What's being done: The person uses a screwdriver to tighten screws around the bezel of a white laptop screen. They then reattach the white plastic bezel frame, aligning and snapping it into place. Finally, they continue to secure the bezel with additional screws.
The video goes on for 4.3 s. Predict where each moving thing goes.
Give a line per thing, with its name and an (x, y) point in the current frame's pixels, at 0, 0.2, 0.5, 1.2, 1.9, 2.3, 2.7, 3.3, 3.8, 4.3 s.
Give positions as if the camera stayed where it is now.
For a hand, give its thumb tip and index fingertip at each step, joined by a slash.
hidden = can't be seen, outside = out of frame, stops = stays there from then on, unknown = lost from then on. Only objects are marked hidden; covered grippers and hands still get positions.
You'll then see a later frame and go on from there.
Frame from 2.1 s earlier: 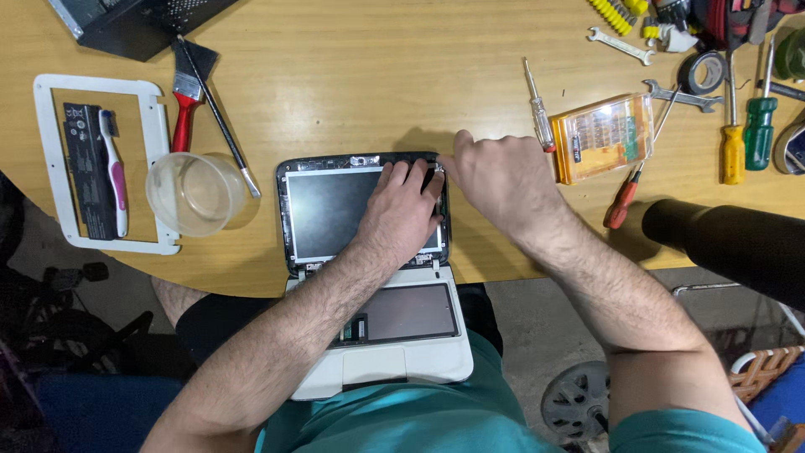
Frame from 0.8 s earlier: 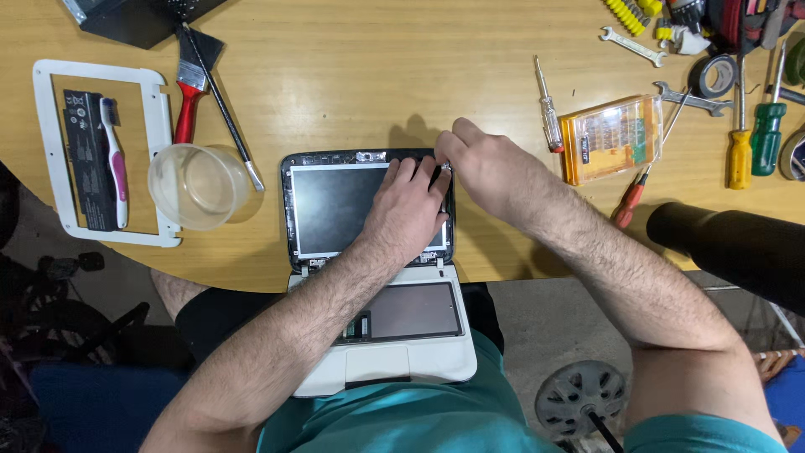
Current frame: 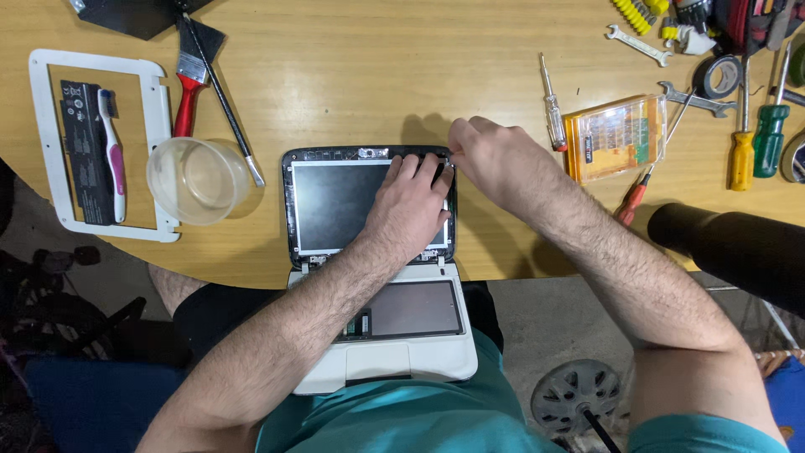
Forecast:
right hand: (459, 158)/(461, 150) (461, 165)/(458, 152) (461, 163)/(457, 152) (459, 164)/(452, 153) (474, 160)/(476, 166) (461, 169)/(468, 157) (455, 166)/(458, 161) (460, 155)/(464, 144) (456, 160)/(453, 148) (474, 160)/(482, 150)

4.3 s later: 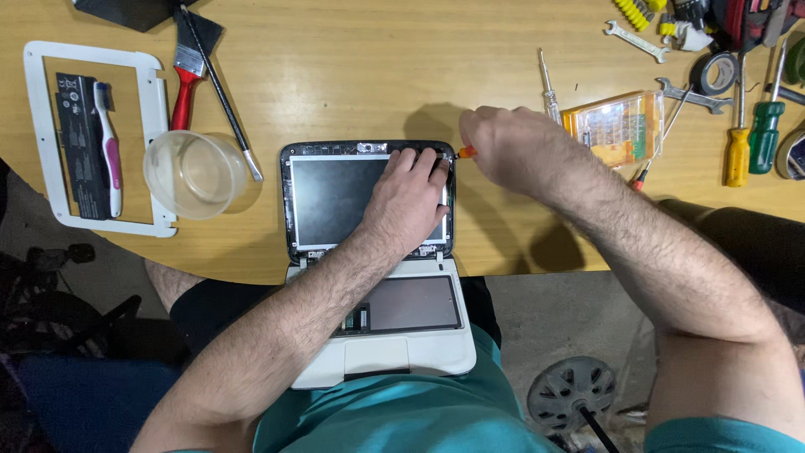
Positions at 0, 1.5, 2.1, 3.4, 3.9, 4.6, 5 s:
small orange-handled precision screwdriver: (468, 152) (461, 155) (459, 152) (462, 155) (461, 156) (508, 162) (536, 165)
right hand: (473, 156)/(480, 145) (463, 153)/(474, 152) (465, 151)/(476, 153) (467, 157)/(475, 142) (466, 157)/(473, 143) (474, 152)/(472, 156) (519, 162)/(523, 165)

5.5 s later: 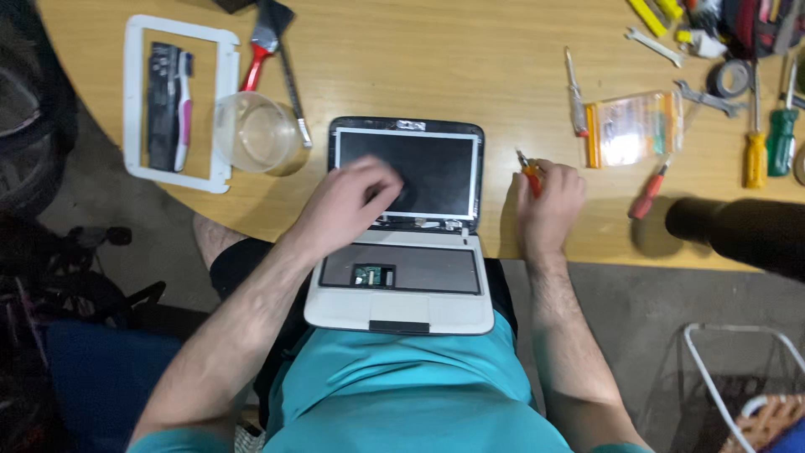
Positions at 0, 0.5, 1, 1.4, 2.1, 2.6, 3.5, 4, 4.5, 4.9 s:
white plastic screen bezel frame: (181, 104) (181, 104) (178, 121) (149, 114) (387, 161) (410, 172) (410, 174) (410, 172) (416, 137) (416, 141)
small white laptop: (402, 234) (402, 234) (402, 234) (402, 234) (402, 234) (402, 234) (402, 234) (402, 230) (408, 202) (409, 203)
left hand: (399, 190)/(398, 193) (199, 189)/(197, 206) (171, 192)/(162, 204) (127, 182)/(124, 175) (296, 184)/(298, 171) (338, 183)/(334, 160) (338, 195)/(326, 162) (330, 207)/(334, 195) (328, 186)/(333, 166) (332, 186)/(334, 167)
right hand: (521, 178)/(536, 163) (494, 197)/(493, 188) (457, 204)/(460, 194) (448, 201)/(446, 199) (469, 198)/(476, 162) (470, 213)/(487, 183) (467, 215)/(488, 188) (473, 213)/(473, 200) (483, 194)/(483, 167) (484, 197)/(488, 170)

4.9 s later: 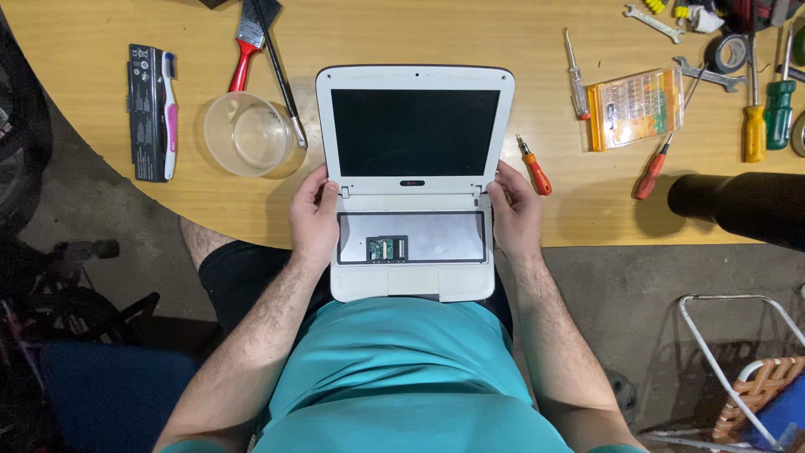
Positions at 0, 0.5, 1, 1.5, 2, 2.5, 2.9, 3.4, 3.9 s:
left hand: (332, 184)/(332, 164) (356, 193)/(334, 161) (368, 197)/(332, 162) (377, 200)/(330, 165) (367, 194)/(334, 165) (329, 191)/(333, 173) (331, 167)/(338, 149) (333, 159)/(333, 141) (414, 67)/(416, 71)
right hand: (490, 185)/(492, 157) (484, 189)/(485, 160) (477, 199)/(484, 167) (452, 197)/(486, 167) (454, 191)/(482, 158) (486, 188)/(481, 164) (489, 168)/(489, 143) (497, 158)/(496, 137) (468, 79)/(460, 60)

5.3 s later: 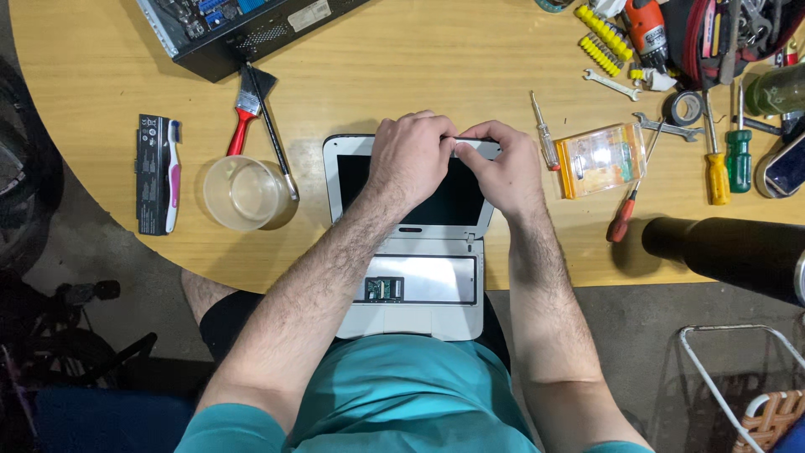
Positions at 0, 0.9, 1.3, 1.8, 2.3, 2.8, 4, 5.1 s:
left hand: (449, 142)/(451, 144) (371, 137)/(374, 133) (378, 140)/(376, 136) (368, 147)/(364, 132) (358, 146)/(357, 135) (322, 157)/(322, 140) (323, 164)/(323, 148) (499, 140)/(500, 138)
right hand: (460, 148)/(459, 136) (389, 138)/(383, 132) (393, 141)/(385, 136) (392, 144)/(385, 137) (375, 142)/(367, 137) (336, 147)/(327, 140) (326, 156)/(316, 144) (498, 149)/(498, 140)

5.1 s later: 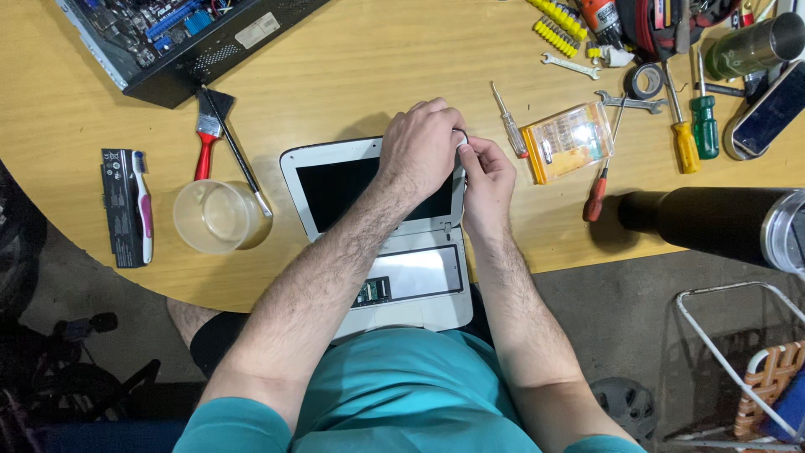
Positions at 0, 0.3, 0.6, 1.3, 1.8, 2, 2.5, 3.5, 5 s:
small white laptop: (387, 238) (386, 238) (385, 239) (388, 240) (385, 241) (386, 241) (384, 242) (385, 242) (367, 249)
left hand: (458, 135)/(460, 133) (449, 144)/(456, 128) (317, 194)/(285, 162) (461, 169)/(467, 156) (465, 164)/(463, 163) (459, 168)/(459, 164) (466, 168)/(463, 162) (458, 173)/(459, 172) (299, 195)/(300, 190)
right hand: (459, 145)/(458, 135) (463, 150)/(457, 136) (454, 183)/(452, 166) (455, 180)/(455, 168) (455, 180)/(452, 173) (452, 179)/(452, 168) (448, 178)/(449, 171) (445, 193)/(442, 182) (290, 182)/(286, 178)

